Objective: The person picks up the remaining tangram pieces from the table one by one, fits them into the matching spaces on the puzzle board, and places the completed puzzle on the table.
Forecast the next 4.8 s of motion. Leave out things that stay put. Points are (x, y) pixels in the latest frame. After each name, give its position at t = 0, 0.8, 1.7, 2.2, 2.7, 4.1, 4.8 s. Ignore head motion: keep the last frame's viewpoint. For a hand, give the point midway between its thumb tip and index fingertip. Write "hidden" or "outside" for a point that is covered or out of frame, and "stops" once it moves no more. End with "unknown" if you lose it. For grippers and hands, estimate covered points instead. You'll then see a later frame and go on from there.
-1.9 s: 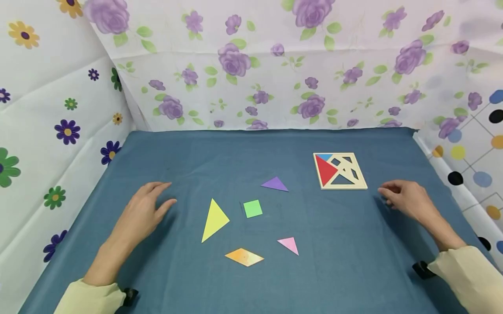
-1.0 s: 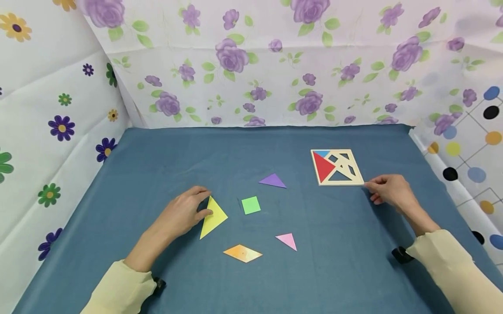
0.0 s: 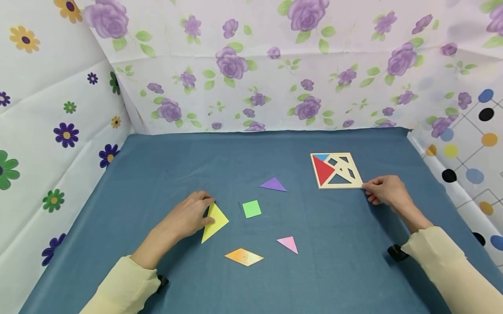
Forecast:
large yellow triangle tangram piece: (215, 222) (215, 222) (214, 222) (213, 222) (211, 223) (212, 186) (241, 177)
left hand: (213, 209) (213, 211) (214, 212) (213, 213) (210, 215) (197, 183) (224, 178)

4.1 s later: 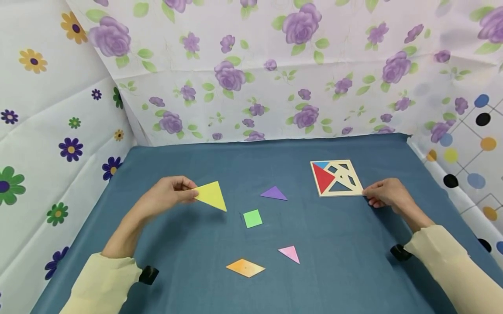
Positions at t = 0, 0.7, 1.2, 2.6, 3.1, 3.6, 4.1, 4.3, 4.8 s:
large yellow triangle tangram piece: (212, 195) (240, 185) (260, 187) (306, 188) (321, 184) (331, 181) (340, 183) stops
left hand: (197, 192) (224, 187) (246, 188) (293, 191) (308, 187) (316, 184) (325, 184) stops

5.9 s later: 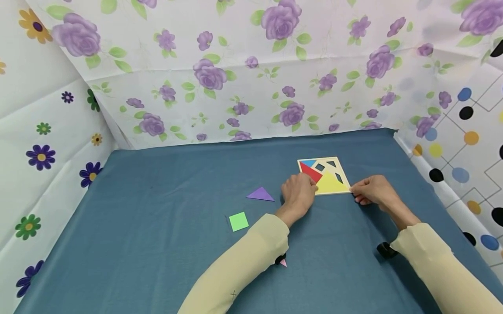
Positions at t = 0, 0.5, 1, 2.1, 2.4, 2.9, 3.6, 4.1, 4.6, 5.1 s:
left hand: (312, 185) (311, 186) (310, 188) (310, 191) (309, 193) (309, 194) (308, 196) (309, 192) (298, 186) (292, 189)

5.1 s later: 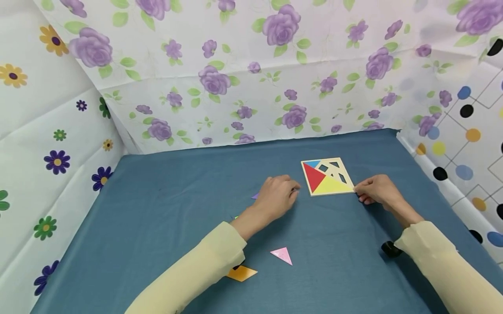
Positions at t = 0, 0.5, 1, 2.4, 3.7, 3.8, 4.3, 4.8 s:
left hand: (295, 189) (281, 193) (262, 207) (235, 253) (235, 263) (235, 263) (237, 266) (237, 267)

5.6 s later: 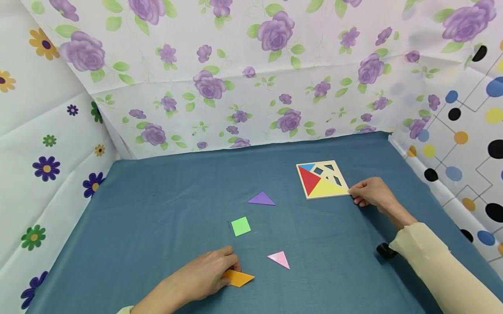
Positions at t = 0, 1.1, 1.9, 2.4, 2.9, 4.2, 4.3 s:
orange parallelogram tangram piece: (237, 278) (251, 259) (270, 229) (279, 217) (290, 201) (320, 183) (320, 183)
left hand: (232, 277) (247, 257) (265, 229) (272, 216) (284, 202) (314, 184) (315, 183)

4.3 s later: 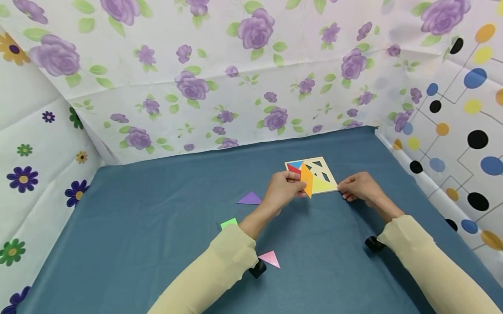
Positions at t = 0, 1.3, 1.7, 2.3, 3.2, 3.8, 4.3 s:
orange parallelogram tangram piece: (307, 181) (318, 172) (319, 171) (323, 171) (324, 174) stops
left hand: (301, 181) (313, 174) (315, 172) (317, 169) (319, 174) stops

